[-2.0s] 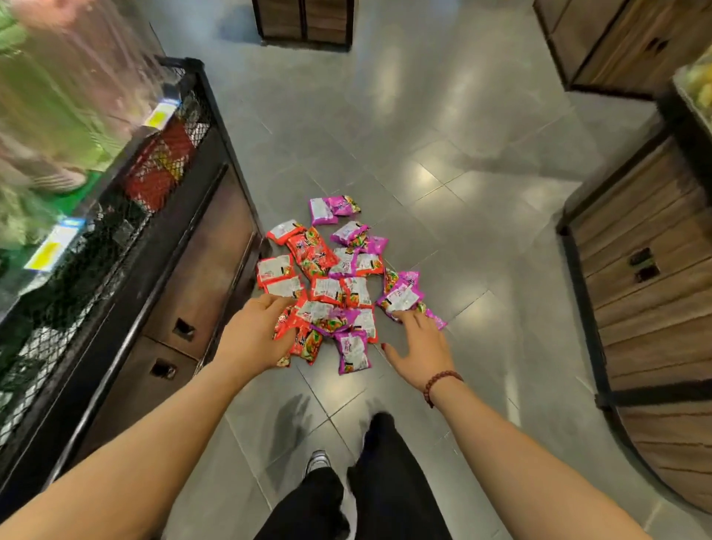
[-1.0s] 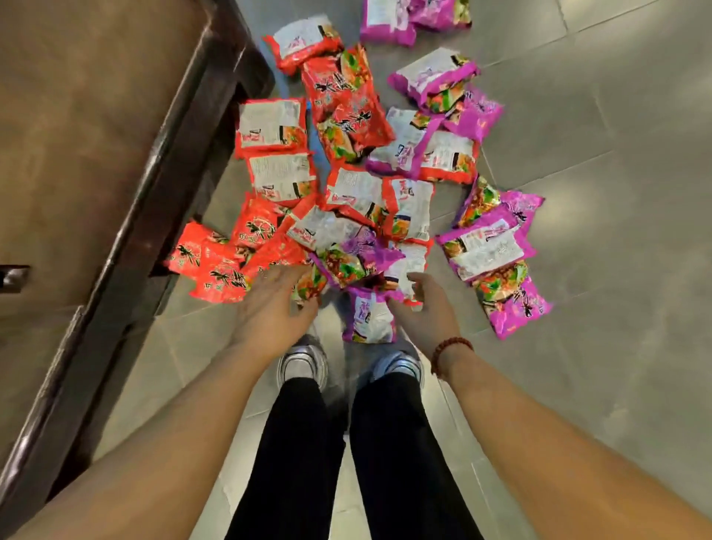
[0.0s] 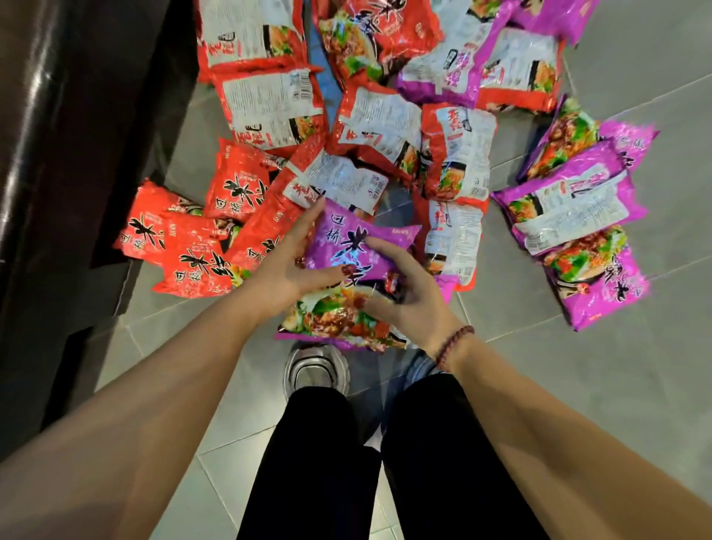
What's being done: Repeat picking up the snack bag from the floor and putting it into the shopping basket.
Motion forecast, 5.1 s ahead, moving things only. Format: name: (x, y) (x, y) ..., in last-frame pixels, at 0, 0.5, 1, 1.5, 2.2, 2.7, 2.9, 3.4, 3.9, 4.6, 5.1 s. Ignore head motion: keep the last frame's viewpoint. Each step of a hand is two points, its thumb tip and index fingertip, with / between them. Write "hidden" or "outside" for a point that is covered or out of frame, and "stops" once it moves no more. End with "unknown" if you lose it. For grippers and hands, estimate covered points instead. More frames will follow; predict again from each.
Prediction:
purple noodle snack bag: (348, 276) (319, 317) (309, 339) hidden hidden hidden hidden hidden hidden hidden hidden
purple noodle snack bag: (443, 289) (413, 309) (408, 312) hidden hidden hidden hidden hidden hidden hidden hidden
left hand: (344, 276)/(328, 202) (314, 316)/(298, 258) (298, 336)/(269, 272) unknown
right hand: (361, 301)/(366, 243) (395, 342)/(436, 288) (389, 340)/(422, 280) unknown

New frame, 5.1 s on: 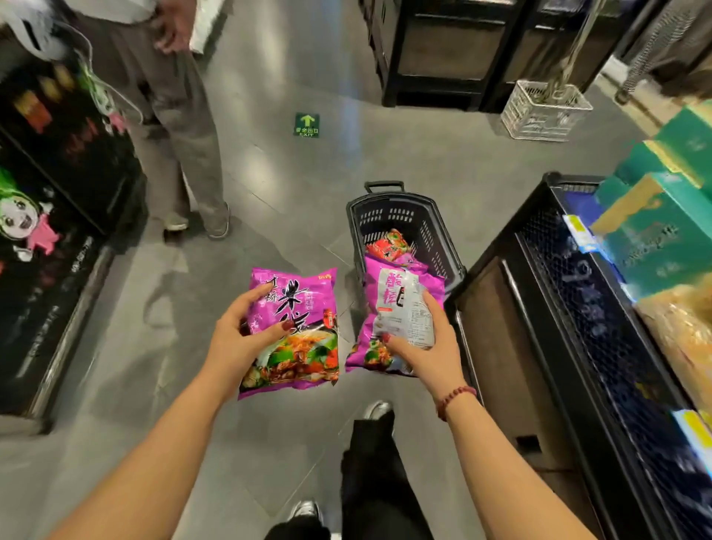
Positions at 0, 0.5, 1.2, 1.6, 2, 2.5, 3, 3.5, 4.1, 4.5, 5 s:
purple noodle snack bag: (291, 330) (350, 219) (354, 165) (374, 203) (381, 231) (372, 242) (370, 245) (373, 236) (373, 236) (373, 236) hidden
purple noodle snack bag: (397, 317) (428, 213) (412, 164) (420, 195) (410, 222) (400, 235) (398, 239) (400, 233) (400, 233) (400, 233) hidden
left hand: (287, 330)/(273, 287) (348, 217)/(333, 189) (352, 166)/(343, 148) (371, 205)/(361, 191) (380, 233)/(372, 221) (372, 245)/(364, 234) (380, 252)/(373, 237) (390, 213)/(387, 207) (429, 174)/(432, 176) (499, 249)/(511, 253) outside
right hand: (383, 340)/(416, 292) (421, 228)/(441, 197) (405, 174)/(422, 157) (413, 205)/(426, 191) (406, 231)/(415, 215) (395, 245)/(405, 229) (393, 249)/(400, 233) (410, 217)/(415, 210) (448, 200)/(463, 195) (512, 292)/(533, 307) outside

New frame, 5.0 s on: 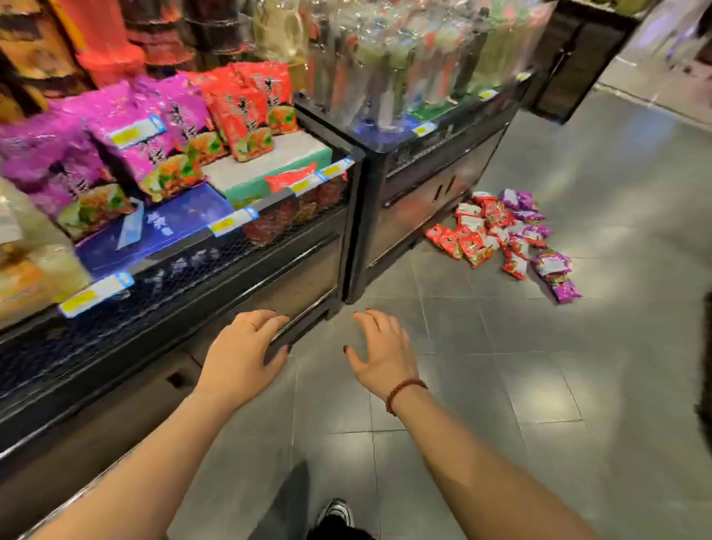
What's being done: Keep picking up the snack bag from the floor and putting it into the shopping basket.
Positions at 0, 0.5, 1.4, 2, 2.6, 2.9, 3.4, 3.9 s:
left hand: (283, 354)/(282, 327) (443, 259)/(447, 238) (526, 164)/(520, 162) (533, 126)/(525, 129) (512, 146)/(505, 146) (489, 190)/(482, 185) (463, 244)/(451, 238) (458, 249)/(445, 238)
right hand: (347, 345)/(356, 312) (507, 282)/(524, 266) (573, 189)/(584, 183) (559, 156)/(566, 152) (539, 167)/(544, 166) (516, 198)/(520, 197) (479, 244)/(485, 239) (470, 251)/(478, 244)

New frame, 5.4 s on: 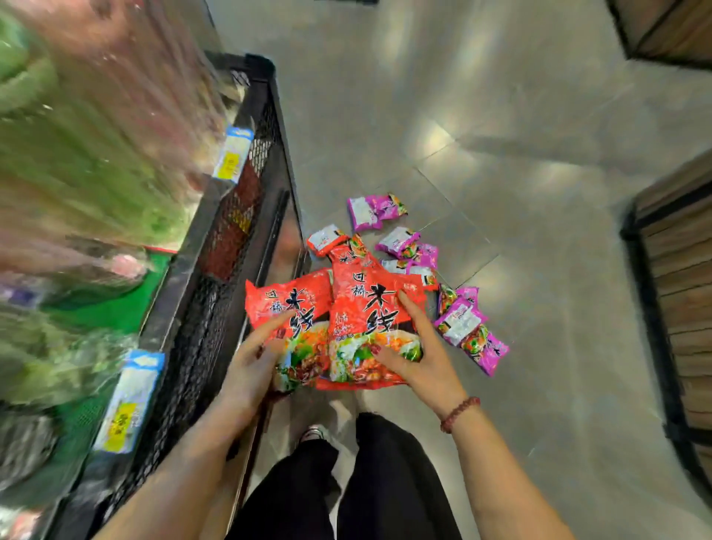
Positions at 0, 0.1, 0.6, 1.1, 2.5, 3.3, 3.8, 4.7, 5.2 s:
red noodle snack bag: (289, 328) (281, 326) (284, 369) outside hidden hidden hidden hidden hidden
red noodle snack bag: (373, 328) (372, 320) (377, 298) outside hidden hidden hidden hidden hidden
left hand: (286, 339)/(297, 312) (277, 338)/(288, 307) (323, 383)/(273, 357) outside unknown
right hand: (368, 347)/(394, 291) (372, 345)/(391, 286) (395, 324)/(369, 261) outside/(263, 538) unknown

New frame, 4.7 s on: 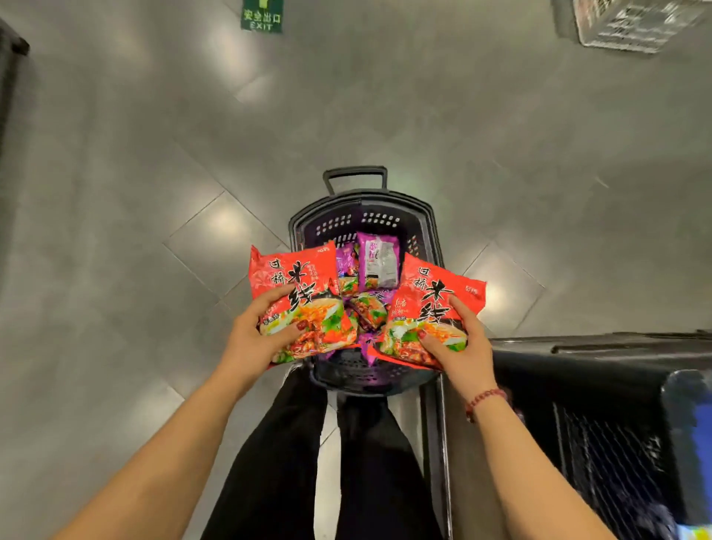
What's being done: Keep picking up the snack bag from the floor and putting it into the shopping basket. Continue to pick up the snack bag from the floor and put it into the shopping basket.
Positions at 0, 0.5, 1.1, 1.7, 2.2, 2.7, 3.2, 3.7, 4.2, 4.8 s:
red noodle snack bag: (301, 302) (343, 328) (345, 327) (343, 328) (356, 328) (356, 328) (356, 328) hidden hidden hidden
red noodle snack bag: (427, 313) (396, 317) (384, 324) (386, 327) (387, 328) (387, 328) (387, 328) hidden hidden hidden
left hand: (301, 329)/(295, 287) (347, 349)/(344, 321) (345, 346)/(345, 322) (349, 345)/(345, 313) (359, 330)/(360, 304) (370, 353)/(376, 318) outside outside outside unknown
right hand: (421, 337)/(445, 296) (393, 332)/(396, 303) (390, 339)/(391, 314) (378, 341)/(379, 311) (383, 323)/(391, 301) (407, 389)/(436, 360) outside outside unknown

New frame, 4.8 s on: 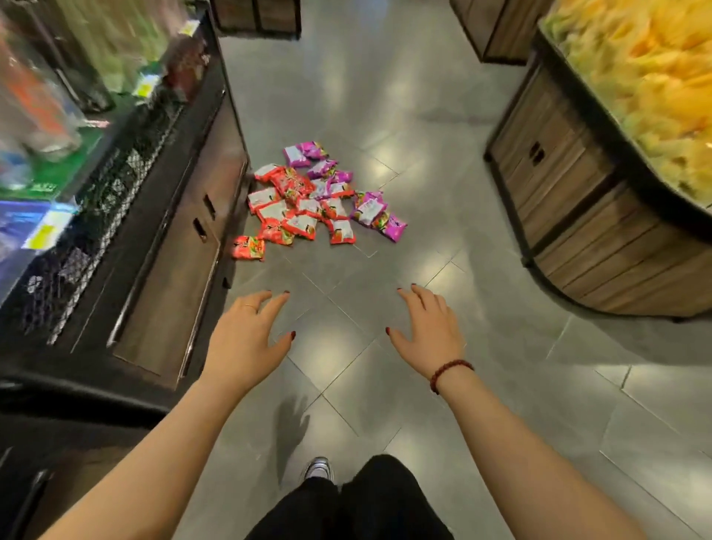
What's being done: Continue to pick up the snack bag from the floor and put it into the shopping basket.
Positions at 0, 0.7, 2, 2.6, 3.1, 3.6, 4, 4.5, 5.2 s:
purple noodle snack bag: (369, 208) (369, 208) (369, 208) (369, 208) (370, 201) (359, 219) (360, 228) (352, 168) (382, 136)
purple noodle snack bag: (389, 225) (389, 225) (389, 225) (389, 225) (389, 225) (388, 224) (387, 229) (370, 158) (364, 125)
left hand: (290, 338)/(282, 296) (361, 174)/(350, 151) (382, 126)/(368, 126) (372, 200)/(361, 199) (382, 210)/(361, 203) (366, 217)/(356, 220) (368, 227)/(359, 227) (364, 164)/(353, 170) (407, 107)/(381, 149)
right hand: (388, 325)/(400, 288) (419, 172)/(423, 154) (408, 121)/(403, 119) (377, 199)/(377, 198) (376, 203)/(378, 198) (382, 217)/(384, 216) (384, 221)/(384, 220) (367, 143)/(362, 145) (367, 108)/(354, 109)

